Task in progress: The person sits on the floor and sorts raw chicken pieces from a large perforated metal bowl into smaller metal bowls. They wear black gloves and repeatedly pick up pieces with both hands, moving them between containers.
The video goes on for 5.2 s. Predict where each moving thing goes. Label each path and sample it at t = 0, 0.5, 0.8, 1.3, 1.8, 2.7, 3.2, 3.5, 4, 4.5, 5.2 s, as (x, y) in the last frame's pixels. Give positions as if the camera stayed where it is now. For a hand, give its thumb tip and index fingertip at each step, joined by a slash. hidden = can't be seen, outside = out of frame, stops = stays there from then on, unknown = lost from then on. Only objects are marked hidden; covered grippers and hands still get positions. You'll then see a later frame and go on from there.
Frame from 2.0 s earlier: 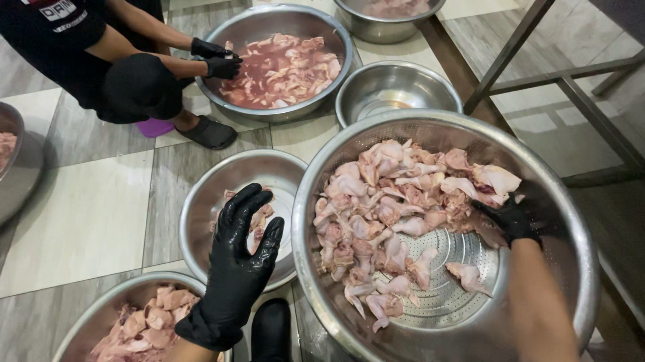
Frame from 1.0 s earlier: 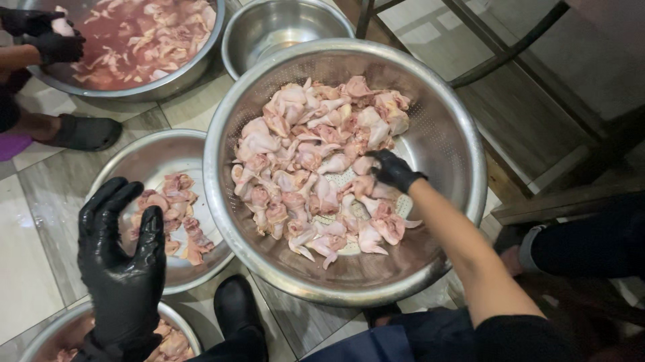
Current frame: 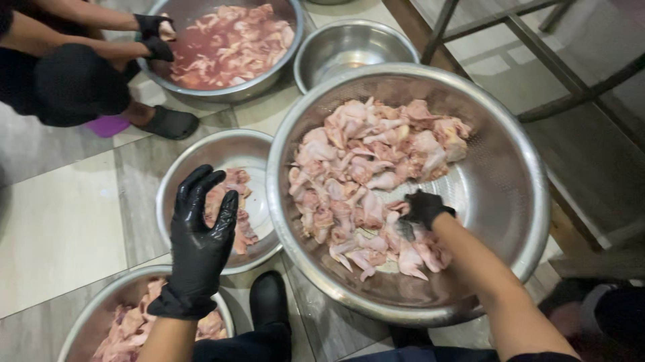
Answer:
small pink chicken piece: (400, 208) (389, 182) hidden hidden hidden hidden hidden hidden hidden hidden hidden
left hand: (232, 197)/(221, 177) (233, 200)/(221, 179) (235, 193)/(222, 171) (237, 191)/(225, 172) (239, 195)/(227, 176) stops
right hand: (400, 221)/(405, 196) (391, 164)/(380, 164) (339, 183)/(331, 167) (423, 230)/(429, 215) (414, 236)/(415, 211) stops

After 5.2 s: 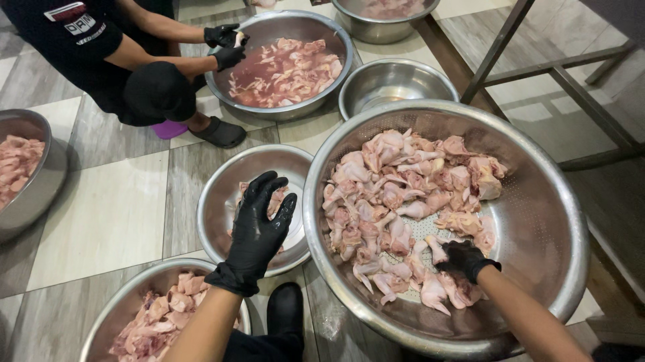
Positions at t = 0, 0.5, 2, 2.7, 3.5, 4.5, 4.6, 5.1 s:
handful of pink chicken pieces: hidden hidden (454, 301) (451, 286) (513, 213) (316, 192) (283, 208) hidden
pale pink chicken scraps: hidden hidden hidden hidden (505, 230) (505, 230) (505, 230) (466, 260)
left hand: (292, 201)/(284, 184) (289, 208)/(284, 190) (284, 210)/(282, 194) (284, 210)/(282, 192) (283, 214)/(282, 192) (289, 209)/(285, 190) (283, 211)/(281, 193) (274, 213)/(270, 192)
right hand: (437, 268)/(442, 251) (433, 247)/(433, 242) (433, 297)/(433, 277) (457, 296)/(465, 286) (500, 204)/(492, 221) (325, 219)/(316, 206) (301, 230)/(290, 225) (473, 254)/(474, 247)

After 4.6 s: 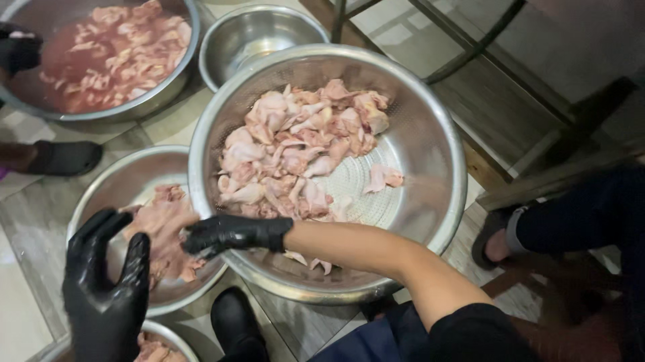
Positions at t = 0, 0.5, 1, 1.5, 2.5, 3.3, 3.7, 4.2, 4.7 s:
pale pink chicken scraps: (383, 178) (376, 195) (335, 140) (335, 143) (164, 208) hidden hidden hidden hidden
handful of reddish chicken pieces: hidden hidden hidden hidden (369, 106) (369, 125) (396, 176) (357, 169) (350, 158)
left hand: (141, 242)/(127, 221) (133, 247)/(113, 224) (157, 237)/(138, 213) (162, 234)/(144, 212) (153, 236)/(137, 212) (149, 249)/(130, 223) (162, 236)/(147, 212) (168, 231)/(155, 210) (167, 232)/(151, 210)
right hand: (202, 237)/(189, 235) (382, 183)/(382, 177) (338, 165)/(328, 156) (337, 156)/(340, 136) (218, 227)/(200, 202) (366, 146)/(363, 128) (389, 178)/(387, 177) (360, 169)/(362, 155) (350, 141)/(345, 148)

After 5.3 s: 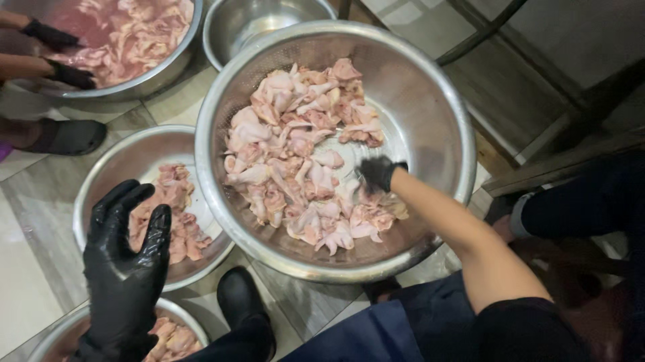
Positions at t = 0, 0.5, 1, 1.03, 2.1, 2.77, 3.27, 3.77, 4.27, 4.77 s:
handful of reddish chicken pieces: hidden hidden hidden hidden (400, 105) (362, 127) (326, 148) hidden hidden hidden
large pale chicken thigh: (383, 214) (383, 214) (383, 214) (383, 214) (383, 214) (383, 214) (383, 214) (383, 214) (379, 224) (264, 187)
left hand: (165, 214)/(149, 191) (173, 216)/(159, 193) (170, 216)/(155, 194) (168, 216)/(154, 194) (168, 216)/(156, 193) (166, 215)/(152, 194) (155, 214)/(138, 191) (142, 221)/(124, 199) (153, 218)/(140, 197) (259, 203)/(261, 192)
right hand: (363, 179)/(351, 168) (378, 200)/(368, 192) (370, 211)/(357, 198) (370, 210)/(359, 198) (399, 106)/(394, 94) (379, 140)/(384, 137) (329, 137)/(349, 146) (340, 195)/(342, 193) (366, 214)/(360, 217) (277, 197)/(274, 201)

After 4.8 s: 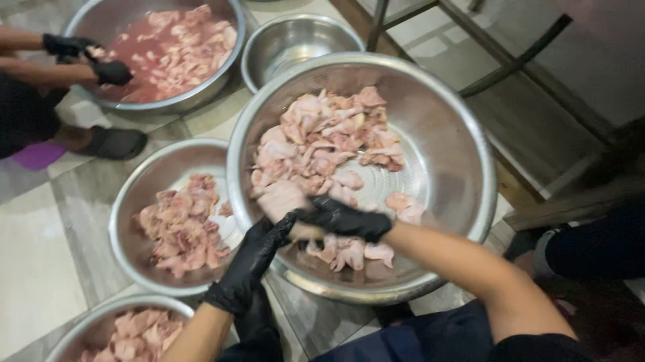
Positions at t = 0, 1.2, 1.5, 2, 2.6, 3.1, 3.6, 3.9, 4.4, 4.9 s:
large pale chicken thigh: (288, 206) (243, 216) (171, 218) hidden hidden hidden hidden hidden hidden hidden
bunch of bony chicken pieces: hidden hidden hidden hidden (405, 171) (406, 202) (406, 198) (400, 177) (185, 199) hidden
left hand: (280, 220)/(283, 210) (225, 218)/(234, 211) (150, 233)/(152, 218) (121, 229)/(113, 208) (160, 218)/(151, 195) (169, 221)/(155, 195) (168, 217)/(158, 194) (168, 216)/(160, 194) (158, 210)/(140, 191) (168, 218)/(137, 196)
right hand: (298, 216)/(295, 219) (352, 176)/(352, 159) (342, 156)/(346, 162) (333, 178)/(336, 169) (397, 165)/(391, 161) (403, 194)/(403, 187) (404, 201)/(405, 193) (390, 174)/(385, 172) (208, 175)/(202, 171) (361, 148)/(357, 133)

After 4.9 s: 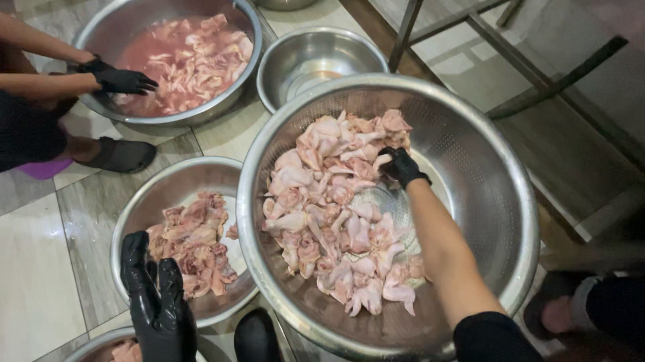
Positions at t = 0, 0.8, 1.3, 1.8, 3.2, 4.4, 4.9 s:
small chicken chunk: hidden (400, 214) (379, 208) hidden hidden hidden hidden
left hand: (171, 266)/(139, 239) (173, 261)/(149, 236) (175, 265)/(149, 236) (166, 275)/(141, 245) (183, 270)/(157, 240) (216, 264)/(193, 230) (219, 268)/(196, 234)
right hand: (381, 171)/(377, 154) (397, 235)/(396, 214) (377, 185)/(374, 188) (408, 249)/(401, 230) (356, 226)/(366, 202) (356, 185)/(352, 162) (393, 208)/(382, 203)

